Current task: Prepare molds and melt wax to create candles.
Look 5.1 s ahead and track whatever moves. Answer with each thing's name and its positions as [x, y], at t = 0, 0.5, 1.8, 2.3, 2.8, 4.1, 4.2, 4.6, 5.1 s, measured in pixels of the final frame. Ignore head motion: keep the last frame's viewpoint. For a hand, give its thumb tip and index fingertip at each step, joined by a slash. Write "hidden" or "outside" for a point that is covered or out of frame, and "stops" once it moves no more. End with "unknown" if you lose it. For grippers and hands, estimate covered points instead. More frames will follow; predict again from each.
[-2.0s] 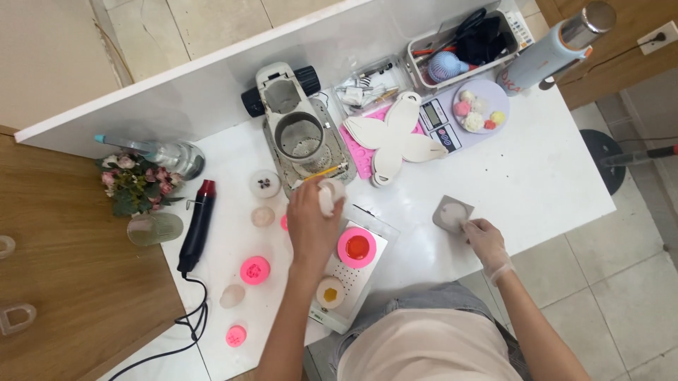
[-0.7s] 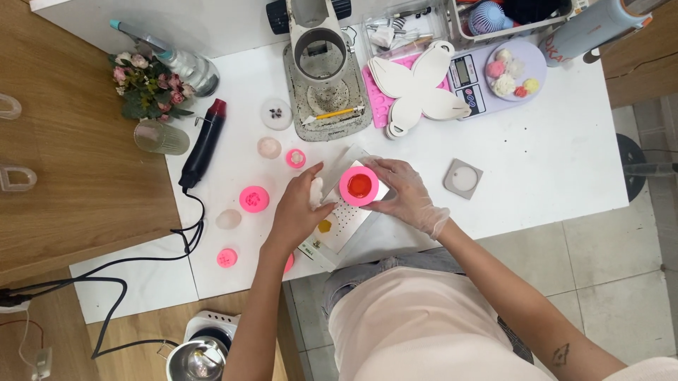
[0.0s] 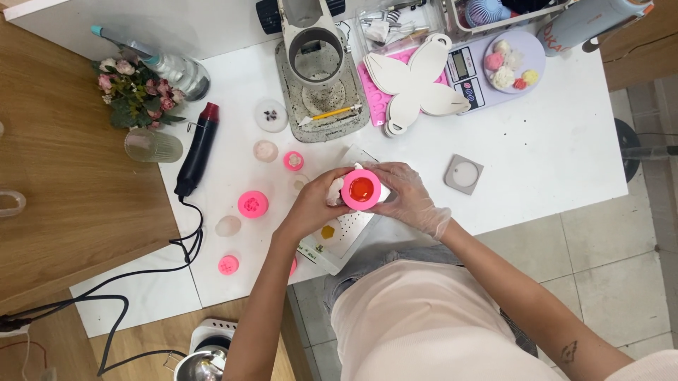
pink round mold with red wax: [361, 189] [360, 181] [305, 75] [300, 69] [299, 68] stops
white round mold with yellow wax: [327, 232] [327, 232] [327, 232] [327, 232] [327, 232] [323, 217] [324, 215] [328, 211] [368, 136]
crumpled white tissue: [335, 192] [333, 184] [285, 80] [283, 77] [282, 74] [244, 104] [248, 112] [269, 132] [285, 118]
left hand: [355, 212]/[350, 167] [353, 202]/[348, 159] [299, 92]/[292, 59] [296, 89]/[288, 56] [295, 86]/[287, 53] [269, 110]/[242, 82] [270, 119]/[245, 93] [287, 141]/[265, 118] [304, 125]/[290, 108]
right hand: [366, 212]/[365, 166] [367, 203]/[365, 158] [311, 95]/[309, 61] [306, 85]/[305, 58] [307, 84]/[306, 54] [326, 242]/[323, 183] [319, 241]/[315, 190] [317, 231]/[314, 197] [353, 149]/[359, 109]

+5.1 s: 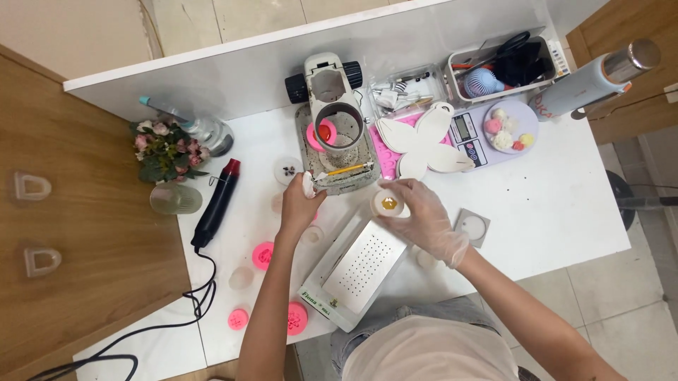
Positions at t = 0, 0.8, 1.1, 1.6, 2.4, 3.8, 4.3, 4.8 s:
white round mold with yellow wax: [389, 203] [350, 147] [339, 132] [336, 140] stops
crumpled white tissue: [308, 185] [331, 189] [328, 208] [410, 252] [552, 304] hidden hidden outside
left hand: [326, 192]/[313, 176] [347, 191]/[329, 168] [346, 205]/[326, 181] [434, 252]/[417, 219] [596, 338]/[571, 288] unknown
right hand: [378, 221]/[384, 185] [340, 140]/[343, 111] [347, 137]/[348, 102] [509, 194]/[525, 166] [652, 284]/[667, 270] outside [621, 80]/[607, 75] unknown

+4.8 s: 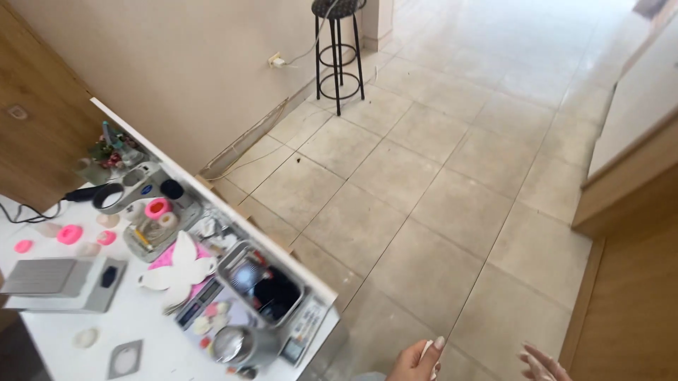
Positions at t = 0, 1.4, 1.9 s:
crumpled white tissue: [430, 355] [306, 84] [298, 72]
left hand: [438, 339]/[432, 361] [316, 76]/[312, 82] [308, 68]/[302, 74]

